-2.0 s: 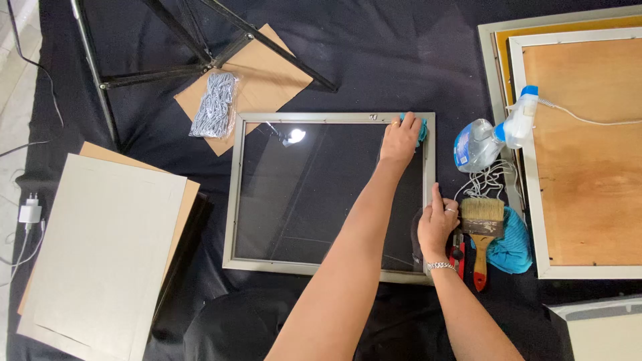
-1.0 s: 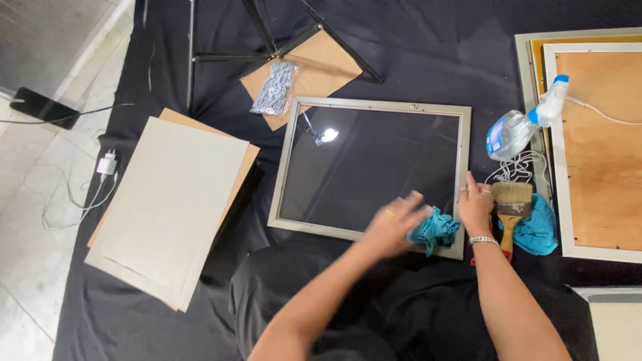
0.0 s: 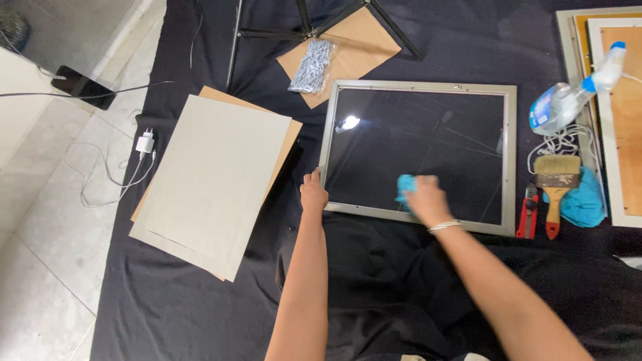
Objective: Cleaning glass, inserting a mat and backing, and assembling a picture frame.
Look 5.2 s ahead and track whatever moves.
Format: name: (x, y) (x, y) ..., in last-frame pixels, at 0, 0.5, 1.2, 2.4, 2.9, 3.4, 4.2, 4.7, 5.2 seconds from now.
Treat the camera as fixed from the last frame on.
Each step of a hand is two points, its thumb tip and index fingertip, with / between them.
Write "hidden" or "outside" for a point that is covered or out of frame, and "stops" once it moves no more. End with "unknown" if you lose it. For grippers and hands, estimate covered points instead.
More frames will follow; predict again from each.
teal cleaning cloth: (406, 191) (367, 170) (334, 166) (597, 227) stops
off-white paper mat: (213, 183) (213, 183) (213, 183) (213, 183) (221, 183) (237, 191) (287, 197) (287, 194) (329, 190)
left hand: (317, 189)/(318, 170) (318, 184)/(316, 167) (317, 171)/(314, 160) (264, 189)/(279, 186) (263, 196)/(273, 195) (271, 204)/(273, 192) (294, 274)/(306, 271) (252, 269)/(236, 274) (260, 260)/(245, 257)
right hand: (406, 194)/(417, 182) (368, 168)/(380, 173) (337, 182)/(330, 167) (507, 201)/(518, 187) (508, 201)/(509, 195) (496, 200)/(494, 196) (376, 172)/(375, 160) (373, 175)/(371, 160) (430, 200)/(430, 178)

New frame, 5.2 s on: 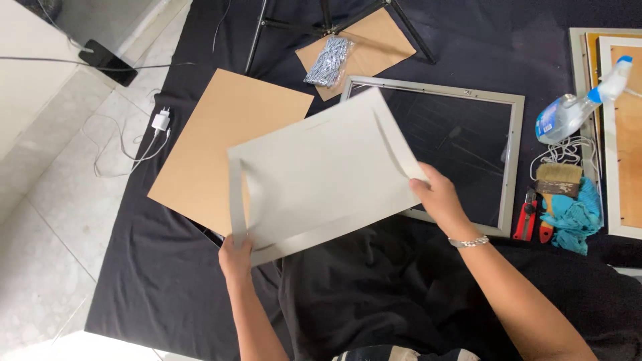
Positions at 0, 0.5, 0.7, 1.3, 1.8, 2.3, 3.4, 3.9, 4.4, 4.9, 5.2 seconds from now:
off-white paper mat: (321, 175) (425, 135) (424, 156) (428, 152) (430, 152) (426, 154) (428, 152) (429, 153) (434, 155) stops
brown backing board: (221, 145) (221, 145) (221, 145) (221, 145) (221, 145) (221, 145) (221, 145) (221, 145) (221, 145) (221, 145) (255, 137)
left hand: (252, 239)/(238, 236) (324, 170)/(313, 151) (336, 179)/(327, 165) (342, 174)/(331, 160) (344, 175)/(333, 162) (327, 187)/(318, 178) (343, 194)/(322, 179) (349, 201)/(324, 169) (360, 189)/(345, 164) (278, 182)/(285, 181) (267, 181)/(278, 182)
right hand: (410, 183)/(412, 164) (504, 208)/(516, 180) (488, 212)/(503, 190) (494, 206)/(512, 189) (490, 212)/(502, 199) (489, 218)/(509, 209) (490, 209)/(513, 204) (493, 207)/(517, 204) (493, 208)/(514, 199) (495, 208)/(519, 196) (496, 208)/(519, 195)

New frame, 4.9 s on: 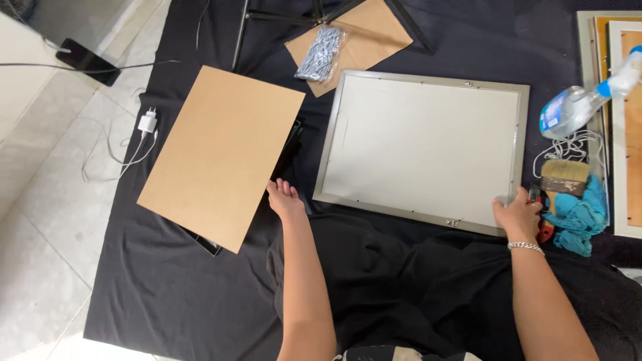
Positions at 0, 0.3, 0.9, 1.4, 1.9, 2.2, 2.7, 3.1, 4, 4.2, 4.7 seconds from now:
brown backing board: (224, 155) (222, 156) (226, 153) (300, 104) (424, 144) (431, 146) (425, 154) (426, 154) (423, 150) stops
left hand: (266, 183)/(275, 180) (255, 183)/(268, 181) (261, 173)/(266, 169) (296, 182)/(296, 175) (380, 200)/(386, 201) (309, 177)/(324, 168) (315, 178)/(317, 172) (319, 175)/(320, 168) (320, 181)/(319, 173) (323, 184)/(321, 174) (322, 185)/(319, 174)
right hand: (495, 202)/(521, 188) (497, 202)/(521, 187) (499, 200)/(522, 186) (519, 179)/(511, 176) (529, 192)/(518, 198) (533, 190)/(523, 196) (524, 190)/(515, 197) (519, 191)/(511, 198) (506, 191)/(510, 187) (500, 196)/(507, 188) (503, 202)/(505, 186)

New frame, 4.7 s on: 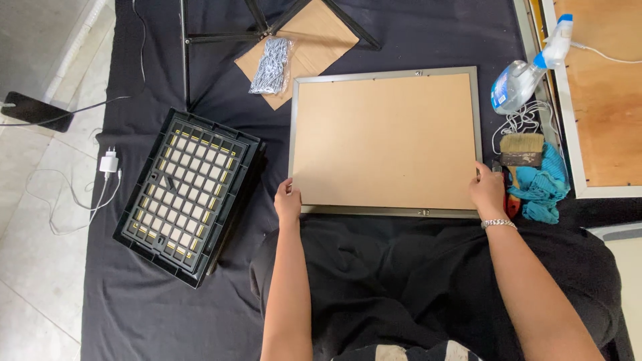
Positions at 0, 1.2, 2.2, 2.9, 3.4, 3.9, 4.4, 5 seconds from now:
left hand: (297, 191)/(293, 179) (298, 195)/(298, 181) (299, 199)/(286, 176) (307, 199)/(300, 182) (299, 199)/(301, 182) (312, 202)/(297, 179) (321, 205)/(294, 181) (320, 194)/(295, 175)
right hand: (475, 180)/(475, 164) (492, 169)/(493, 163) (476, 171)/(480, 167) (478, 175)/(479, 163) (470, 182)/(475, 167) (465, 183)/(471, 163) (452, 181)/(472, 159) (449, 182)/(468, 161)

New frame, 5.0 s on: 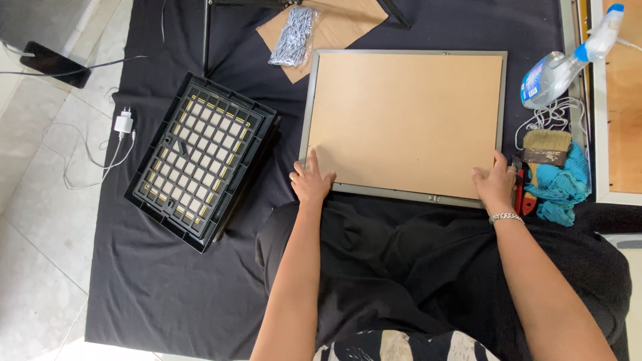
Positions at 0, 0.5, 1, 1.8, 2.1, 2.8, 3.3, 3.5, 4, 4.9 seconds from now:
left hand: (334, 173)/(310, 151) (334, 193)/(316, 155) (332, 194)/(314, 157) (407, 204)/(425, 180) (407, 204)/(423, 182) (476, 165)/(494, 154) (480, 145)/(488, 146) (478, 145)/(491, 146) (471, 147)/(486, 147) (482, 149)/(484, 152)
right hand: (470, 171)/(494, 151) (472, 171)/(496, 153) (466, 176)/(495, 154) (479, 181)/(483, 176) (480, 181)/(483, 178) (503, 157)/(498, 149) (489, 155)/(497, 149) (487, 158)/(495, 150) (486, 160)/(492, 152) (479, 166)/(486, 159)

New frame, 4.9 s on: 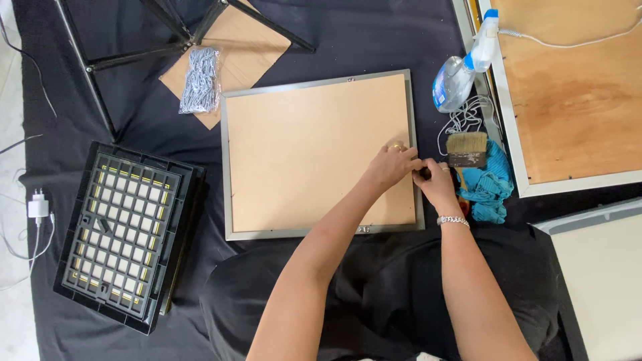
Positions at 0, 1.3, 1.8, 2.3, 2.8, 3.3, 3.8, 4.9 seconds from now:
left hand: (410, 162)/(412, 165) (405, 163)/(412, 165) (395, 170)/(403, 169) (413, 204)/(389, 168) (408, 199)/(394, 164) (394, 215)/(389, 169) (391, 154)/(385, 139) (382, 80)/(401, 78)
right hand: (413, 176)/(418, 168) (408, 179)/(420, 172) (411, 179)/(417, 172) (409, 178)/(417, 172) (408, 179)/(415, 170) (407, 176)/(415, 169) (414, 151)/(419, 150) (404, 108)/(408, 101)

